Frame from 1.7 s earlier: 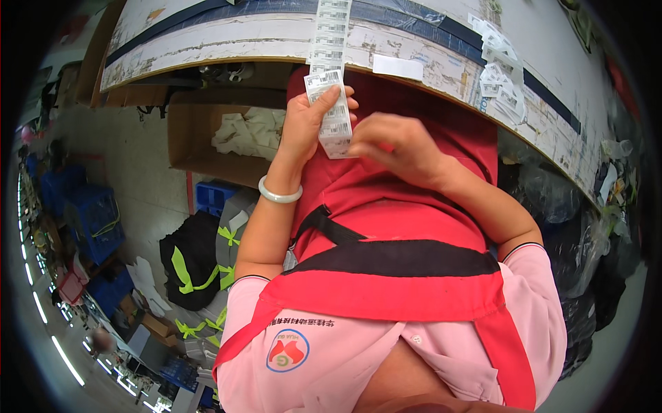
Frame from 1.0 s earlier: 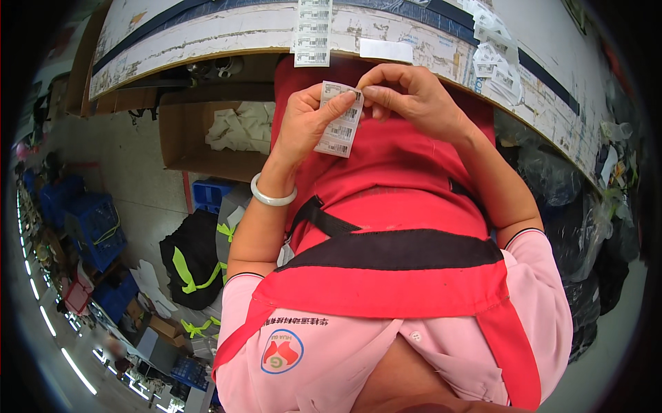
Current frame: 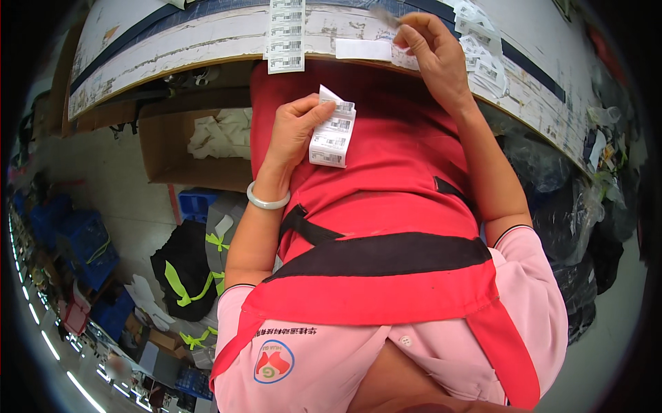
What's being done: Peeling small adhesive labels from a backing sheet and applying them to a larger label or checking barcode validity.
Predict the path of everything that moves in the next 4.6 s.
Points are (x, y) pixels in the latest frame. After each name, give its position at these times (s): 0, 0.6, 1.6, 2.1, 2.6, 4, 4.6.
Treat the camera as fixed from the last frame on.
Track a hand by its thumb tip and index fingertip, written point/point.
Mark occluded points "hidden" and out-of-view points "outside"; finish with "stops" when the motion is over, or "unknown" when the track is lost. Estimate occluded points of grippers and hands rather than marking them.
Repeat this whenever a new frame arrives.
small barcode label 1: (385, 17) (390, 14) hidden hidden (366, 37) (357, 49) (354, 48)
right hand: (398, 41)/(398, 27) (405, 35)/(400, 13) (372, 55)/(373, 17) (350, 59)/(347, 17) (384, 38)/(381, 37) (370, 43)/(373, 46) (368, 44)/(371, 50)

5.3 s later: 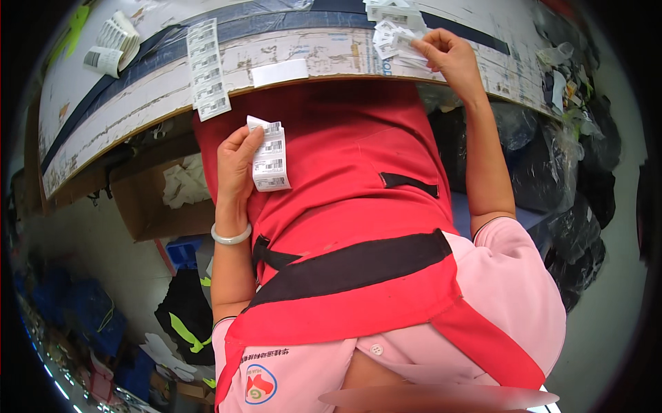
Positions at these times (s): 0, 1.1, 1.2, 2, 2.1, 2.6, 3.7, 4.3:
small barcode label 2: (270, 129) (271, 102) (282, 77) (280, 70) (279, 71) (277, 72) hidden hidden
left hand: (260, 131)/(267, 128) (246, 115)/(261, 121) (248, 115)/(263, 122) (254, 115)/(271, 123) (254, 115)/(270, 123) (253, 115)/(270, 123) (247, 114)/(264, 116) (278, 143)/(281, 126)
right hand: (412, 45)/(415, 47) (292, 97)/(293, 95) (298, 74)/(298, 76) (293, 59)/(297, 63) (294, 59)/(297, 62) (291, 60)/(295, 64) (335, 99)/(338, 100) (286, 133)/(288, 137)

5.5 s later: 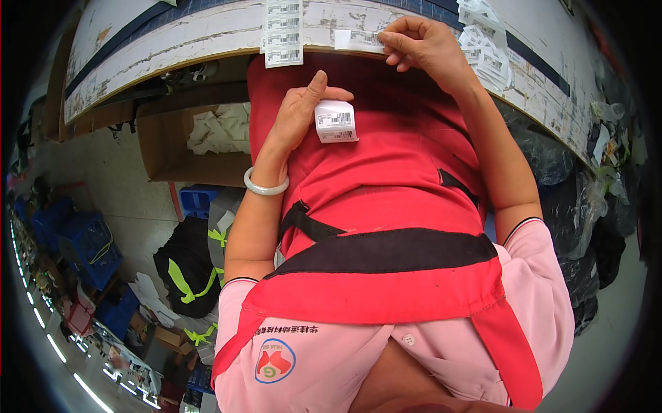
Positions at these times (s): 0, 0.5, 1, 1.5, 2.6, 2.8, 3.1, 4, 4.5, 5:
short white label backing strip: (335, 120) (336, 120) (336, 121) (335, 120) (356, 110) (353, 115) (356, 117) (344, 120) stops
small barcode label 4: (335, 120) (336, 119) (336, 119) (334, 118) (355, 109) (348, 102) (355, 102) (361, 39) (358, 40) (389, 44)
small barcode label 5: (337, 135) (337, 136) (337, 135) (336, 135) (363, 126) (359, 125) (362, 120) (348, 131) stops
small barcode label 6: hidden hidden hidden hidden (371, 141) (362, 138) (366, 138) (352, 149) stops
left hand: (322, 72)/(347, 99) (324, 73)/(348, 99) (325, 74)/(349, 99) (323, 73)/(347, 98) (348, 94)/(355, 80) (354, 110)/(359, 96) (348, 102)/(360, 108) (340, 92)/(351, 100) (339, 94)/(349, 100) (332, 87)/(349, 96)
right hand: (383, 34)/(382, 38) (375, 34)/(378, 38) (378, 34)/(379, 40) (375, 34)/(376, 41) (379, 116)/(378, 117) (371, 107)/(370, 112) (372, 90)/(370, 91) (376, 30)/(378, 38) (372, 31)/(375, 38) (413, 39)/(409, 40)

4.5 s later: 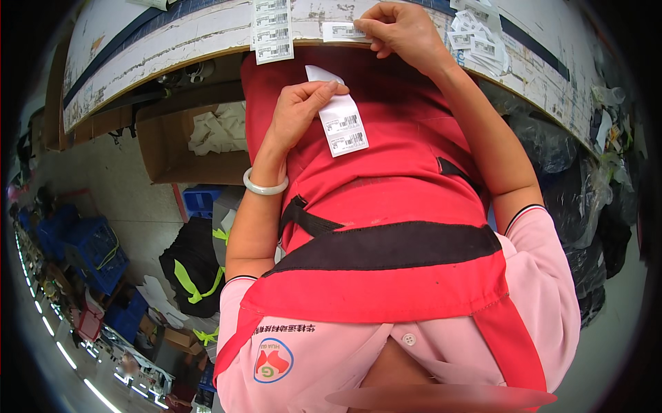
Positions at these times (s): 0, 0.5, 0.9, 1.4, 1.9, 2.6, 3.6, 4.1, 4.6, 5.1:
short white label backing strip: (339, 113) (340, 111) (336, 106) (339, 90) (336, 83) (338, 104) (339, 105) (337, 101) (338, 101) (328, 77)
small barcode label 4: (349, 31) (380, 33) (490, 54) hidden hidden hidden hidden hidden hidden hidden
small barcode label 5: (343, 123) (344, 123) (343, 119) (345, 92) (353, 63) (350, 31) (347, 31) (429, 31) (487, 47) hidden
small barcode label 6: (349, 141) (350, 141) (351, 137) (350, 110) (348, 120) (346, 133) (346, 133) (345, 130) (348, 123) (340, 91)
left hand: (333, 86)/(344, 92) (325, 79)/(344, 88) (336, 101)/(344, 88) (337, 91)/(347, 87) (325, 81)/(348, 98) (331, 81)/(349, 96) (334, 83)/(348, 96) (333, 87)/(345, 91) (338, 96)/(346, 91) (345, 100)/(349, 101)
right hand: (363, 21)/(366, 28) (404, 27)/(400, 28) (493, 50)/(502, 44) (364, 99)/(363, 103) (371, 55)/(368, 57) (366, 22)/(367, 27) (362, 24)/(365, 30) (449, 32)/(442, 35) (483, 51)/(494, 49) (359, 96)/(359, 100)

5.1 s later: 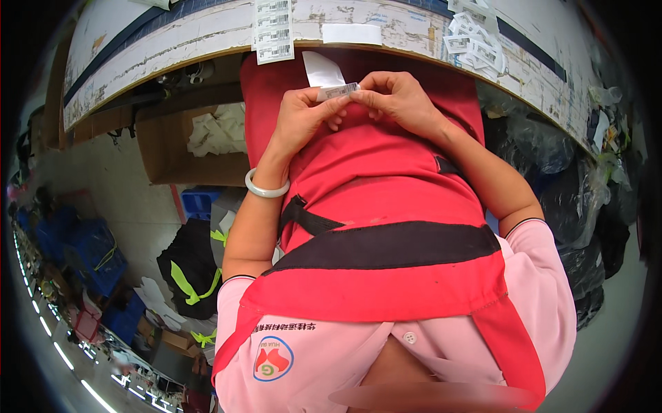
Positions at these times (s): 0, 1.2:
short white label backing strip: (327, 78) (332, 97)
small barcode label 6: (338, 92) (348, 33)
left hand: (344, 100)/(347, 102) (326, 78)/(346, 96)
right hand: (357, 97)/(358, 101) (364, 24)/(366, 29)

